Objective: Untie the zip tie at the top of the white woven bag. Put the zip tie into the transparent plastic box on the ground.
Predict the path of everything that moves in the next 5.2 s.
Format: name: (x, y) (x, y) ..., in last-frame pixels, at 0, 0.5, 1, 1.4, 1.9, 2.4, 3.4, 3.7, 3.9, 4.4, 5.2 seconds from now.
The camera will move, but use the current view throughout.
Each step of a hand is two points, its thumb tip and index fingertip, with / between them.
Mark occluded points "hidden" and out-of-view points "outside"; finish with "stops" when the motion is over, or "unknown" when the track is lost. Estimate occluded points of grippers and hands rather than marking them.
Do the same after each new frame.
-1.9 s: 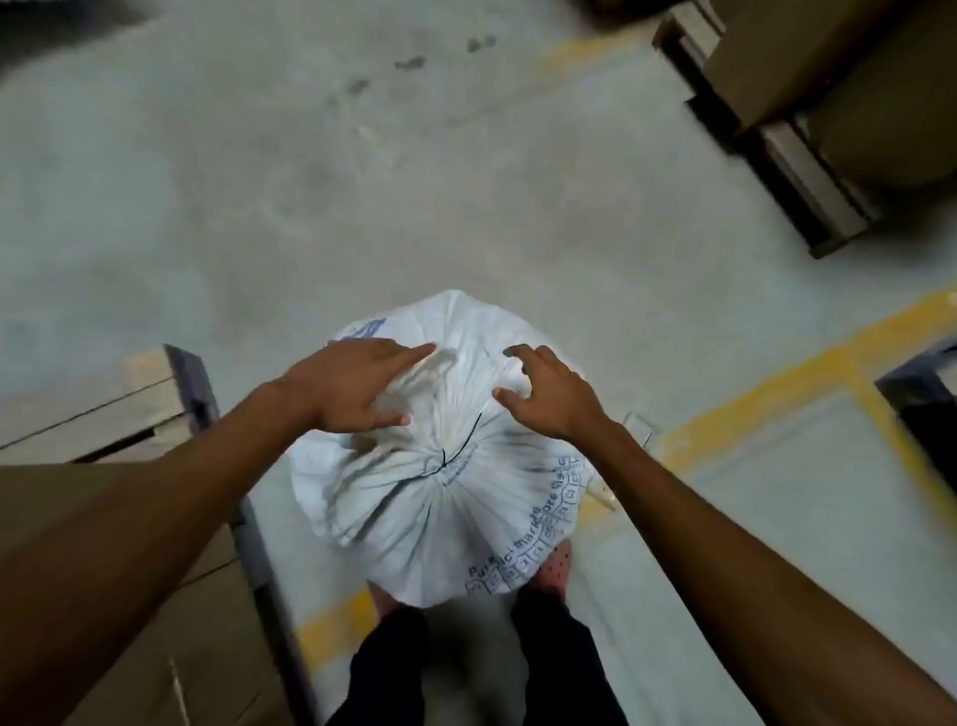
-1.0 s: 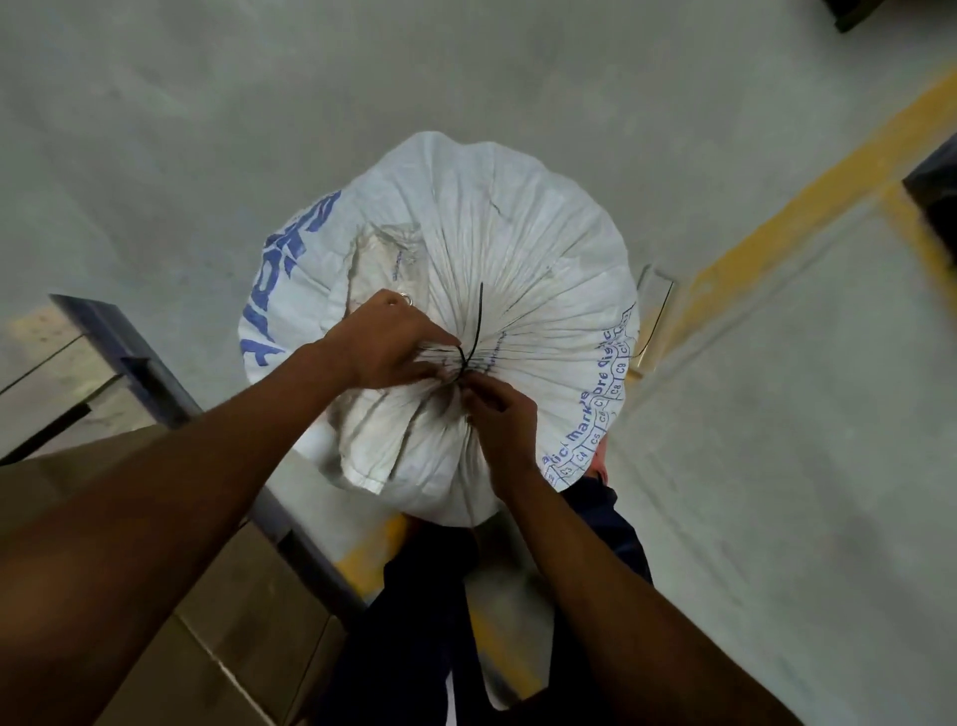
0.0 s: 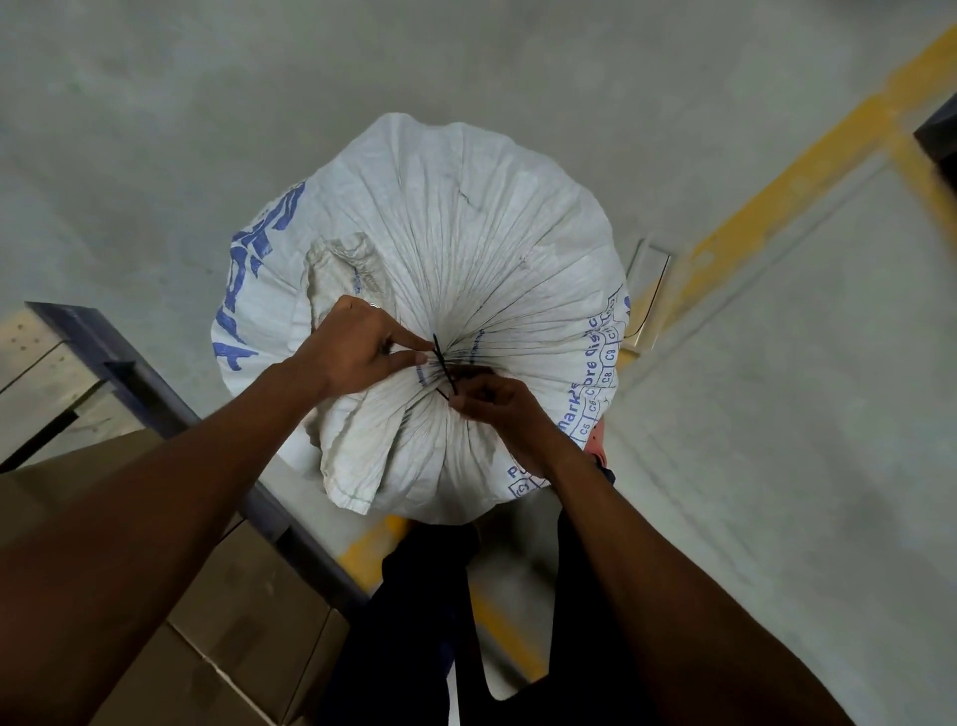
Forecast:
black zip tie: (446, 371) (463, 408) (417, 419) (422, 412) (428, 412) (401, 276) (744, 245) (718, 289) (677, 306) (636, 324) (756, 280)
left hand: (428, 350)/(433, 339) (440, 341)/(437, 336) (418, 336)/(417, 325) (432, 346)/(429, 333) (415, 323)/(415, 309) (389, 242)/(390, 225) (686, 211)/(682, 210) (721, 232)/(707, 236) (681, 261)/(671, 263) (637, 294)/(629, 293) (711, 227)/(731, 132)
right hand: (450, 408)/(456, 400) (463, 419)/(464, 408) (464, 337)/(454, 330) (461, 335)/(454, 323) (455, 334)/(448, 318) (406, 306)/(405, 305) (792, 222)/(790, 207) (739, 264)/(735, 265) (695, 289)/(693, 289) (653, 313)/(650, 316) (746, 254)/(787, 160)

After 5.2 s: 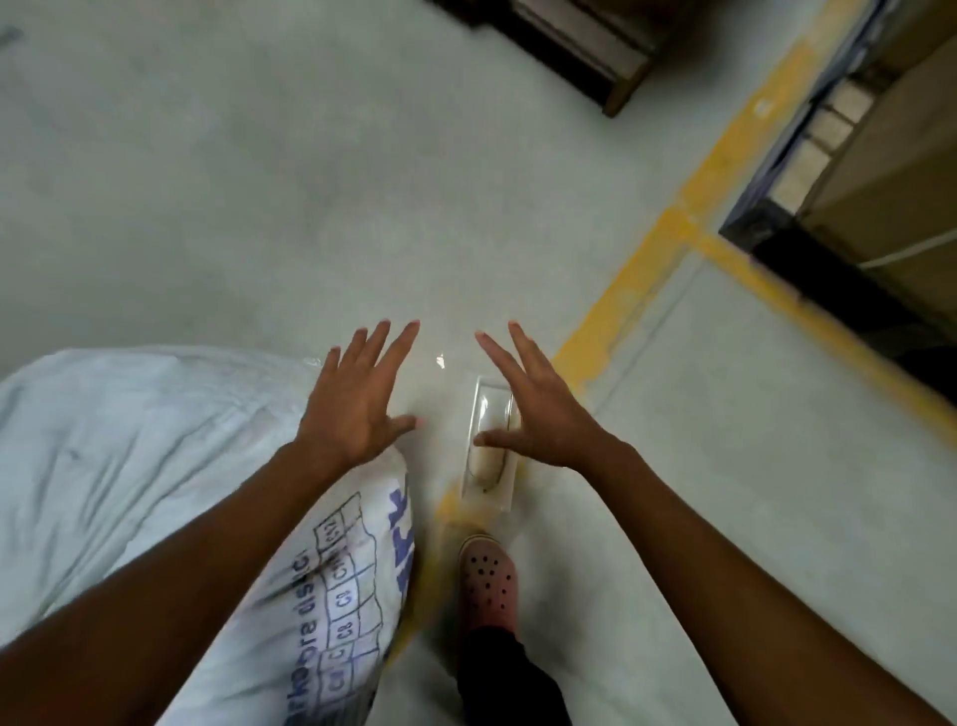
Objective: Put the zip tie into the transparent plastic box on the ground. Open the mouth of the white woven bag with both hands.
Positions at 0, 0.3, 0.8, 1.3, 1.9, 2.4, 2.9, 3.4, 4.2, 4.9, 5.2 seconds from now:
white woven bag: (187, 516) (187, 516) (187, 516) (187, 516) outside outside outside outside outside outside outside
left hand: (427, 416)/(410, 316) (138, 474)/(18, 289) outside outside outside outside outside outside outside outside outside
right hand: (470, 441)/(484, 331) (215, 511)/(187, 289) outside outside outside outside outside outside outside/(107, 689) outside/(91, 725) outside/(83, 681)

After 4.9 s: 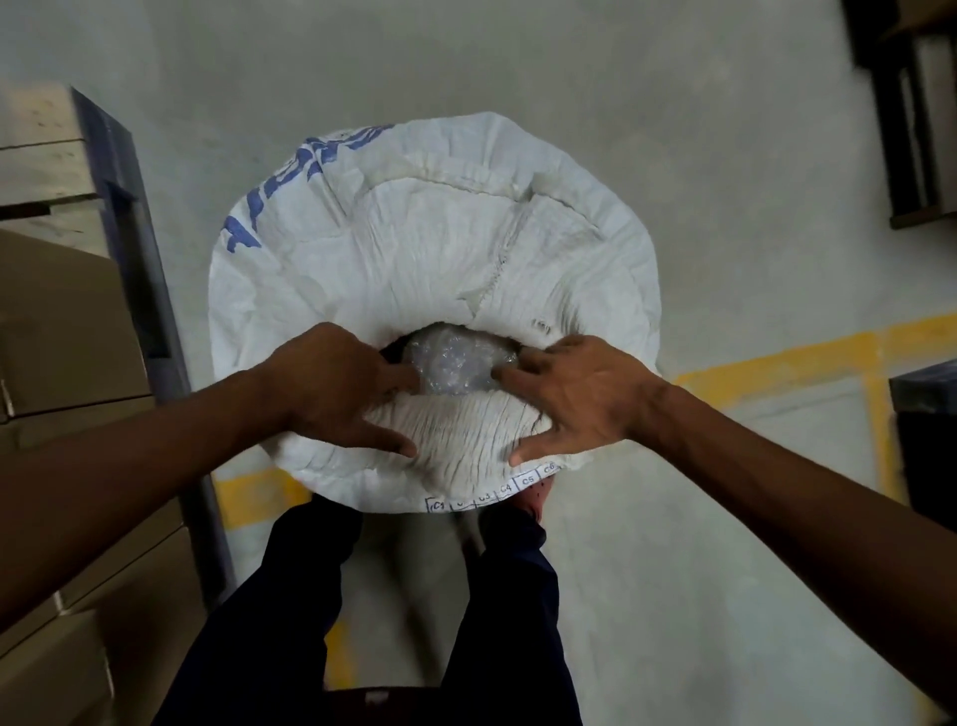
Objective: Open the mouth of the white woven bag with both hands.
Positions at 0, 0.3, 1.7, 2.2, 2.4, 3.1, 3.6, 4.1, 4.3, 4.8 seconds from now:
left hand: (408, 453)/(420, 383) (395, 406)/(392, 320) (365, 168)/(320, 221) (359, 112)/(341, 175) (370, 153)/(327, 207) (321, 220)/(329, 271) (311, 230)/(288, 282) (330, 326)/(305, 377) (310, 303)/(308, 327) (297, 348)/(278, 376)
right hand: (509, 455)/(503, 374) (503, 396)/(526, 349) (548, 184)/(523, 238) (542, 136)/(528, 218) (545, 154)/(528, 233) (574, 293)/(552, 305) (603, 282)/(570, 339) (556, 356)/(545, 360) (584, 356)/(552, 360) (612, 336)/(558, 350)

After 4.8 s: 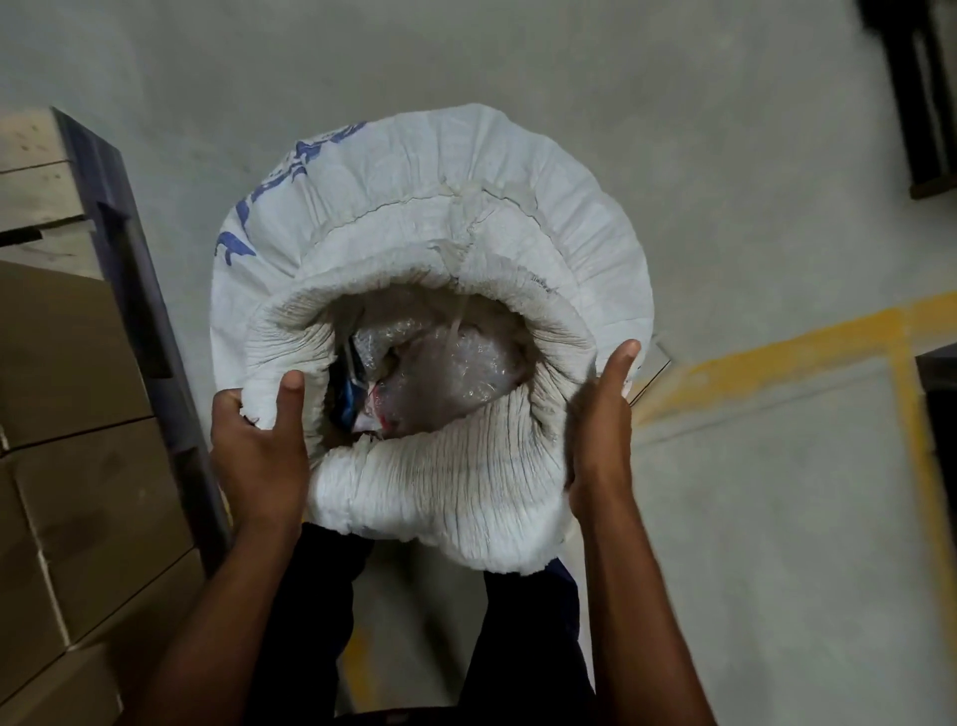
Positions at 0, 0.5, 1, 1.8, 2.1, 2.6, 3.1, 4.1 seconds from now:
white woven bag: (434, 337) (431, 319) (432, 314) (438, 278) (445, 274) (431, 279) (431, 290) (434, 308)
left hand: (287, 367)/(271, 396) (336, 357)/(347, 353) (380, 240)/(380, 254) (385, 192)/(383, 87) (398, 164)/(371, 73) (415, 333)/(434, 286) (372, 390)/(343, 409) (410, 357)/(407, 227)
right hand: (626, 334)/(567, 351) (619, 370)/(579, 353) (570, 246)/(533, 245) (621, 127)/(571, 117) (578, 142)/(571, 78) (543, 213)/(525, 170) (532, 393)/(571, 422) (502, 321)/(512, 217)

